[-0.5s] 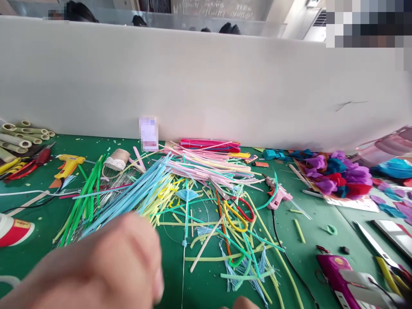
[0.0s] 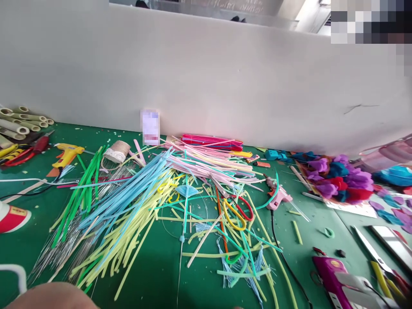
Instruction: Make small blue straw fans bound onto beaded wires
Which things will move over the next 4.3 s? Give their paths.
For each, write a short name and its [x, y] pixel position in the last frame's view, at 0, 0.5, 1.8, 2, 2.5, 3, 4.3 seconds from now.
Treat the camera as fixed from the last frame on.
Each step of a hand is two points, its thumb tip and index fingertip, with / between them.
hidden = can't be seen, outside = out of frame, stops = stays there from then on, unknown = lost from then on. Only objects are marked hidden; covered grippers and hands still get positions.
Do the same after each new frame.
blue straw fan on a beaded wire: [187, 191] [187, 191] [190, 187] [186, 179] [192, 191] [187, 190] [192, 196]
short light blue straw: hidden hidden [225, 180] [230, 184] [218, 192] [216, 202] [216, 203]

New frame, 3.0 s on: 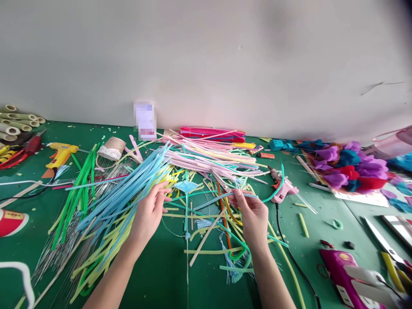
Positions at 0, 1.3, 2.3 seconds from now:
blue straw fan on a beaded wire: [186, 187] [192, 193] [192, 191]
left hand: [167, 192]/[169, 184] [191, 209]/[192, 205] [188, 203]/[190, 205]
right hand: [236, 190]/[232, 191] [229, 190]/[229, 196] [224, 193]/[224, 197]

